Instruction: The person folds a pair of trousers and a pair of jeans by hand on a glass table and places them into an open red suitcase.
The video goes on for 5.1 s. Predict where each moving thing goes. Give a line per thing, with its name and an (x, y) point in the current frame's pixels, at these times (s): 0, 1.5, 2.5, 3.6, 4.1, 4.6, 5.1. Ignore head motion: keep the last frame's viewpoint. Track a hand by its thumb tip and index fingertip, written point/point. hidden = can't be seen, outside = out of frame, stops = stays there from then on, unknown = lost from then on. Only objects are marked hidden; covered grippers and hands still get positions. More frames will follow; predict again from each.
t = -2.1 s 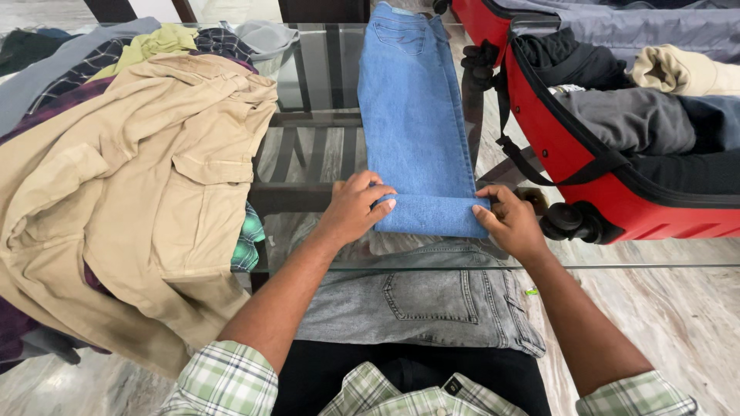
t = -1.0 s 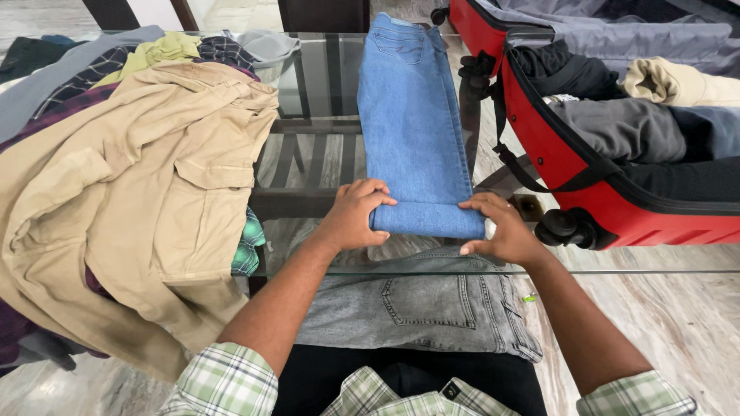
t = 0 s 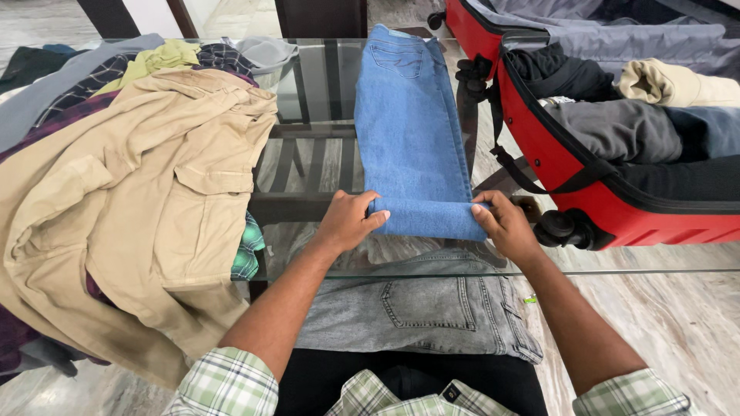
left hand: (388, 216)/(380, 202) (384, 210)/(388, 202) (395, 226)/(378, 215) (386, 207)/(383, 188) (387, 205)/(383, 189) (396, 224)/(394, 194) (393, 227)/(389, 195)
right hand: (475, 208)/(475, 205) (454, 250)/(463, 213) (482, 207)/(481, 199) (463, 215)/(486, 192) (456, 241)/(469, 196) (459, 228)/(471, 197) (474, 210)/(477, 203)

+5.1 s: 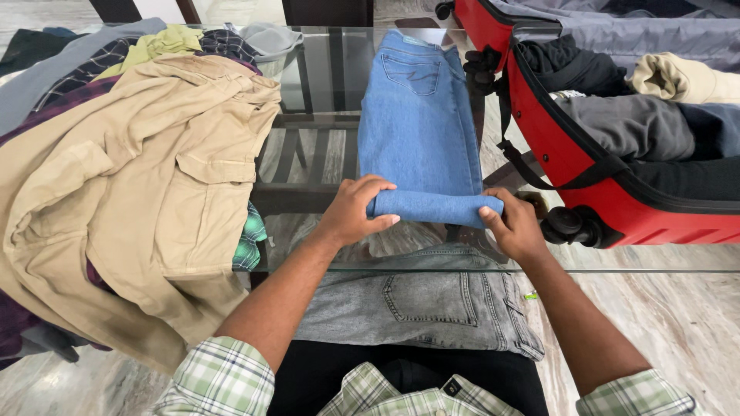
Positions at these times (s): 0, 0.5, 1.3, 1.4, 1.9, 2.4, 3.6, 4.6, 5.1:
left hand: (397, 222)/(393, 189) (392, 210)/(388, 189) (389, 196)/(382, 187) (389, 194)/(383, 181) (385, 196)/(395, 192) (390, 230)/(395, 187) (387, 197)/(379, 183) (383, 195)/(389, 183) (379, 224)/(391, 177)
right hand: (479, 207)/(482, 199) (486, 202)/(483, 209) (457, 240)/(473, 189) (459, 243)/(473, 187) (459, 234)/(473, 188) (462, 235)/(472, 185) (491, 196)/(484, 203) (461, 238)/(466, 187) (465, 234)/(478, 182)

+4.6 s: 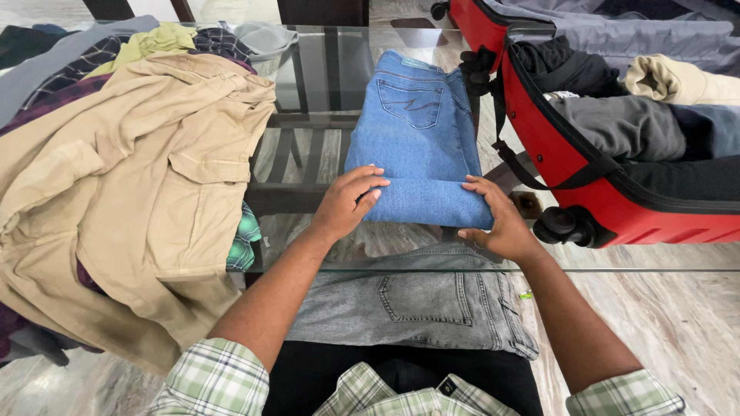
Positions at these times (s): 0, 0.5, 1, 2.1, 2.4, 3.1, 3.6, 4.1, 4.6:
light blue jeans: (416, 143) (414, 144) (417, 147) (419, 150) (423, 153) (427, 155) (424, 154) (425, 153) (427, 161)
left hand: (381, 194)/(387, 181) (376, 223)/(388, 176) (382, 209)/(380, 179) (377, 186)/(367, 175) (389, 231)/(384, 170) (386, 222)/(381, 178) (383, 206)/(373, 177) (385, 220)/(373, 166) (379, 197)/(366, 175)
right hand: (458, 237)/(464, 187) (462, 233)/(475, 182) (474, 203)/(476, 189) (465, 214)/(479, 188) (483, 192)/(489, 187) (492, 192)/(499, 180) (458, 235)/(471, 187) (459, 221)/(482, 187) (472, 204)/(484, 192)

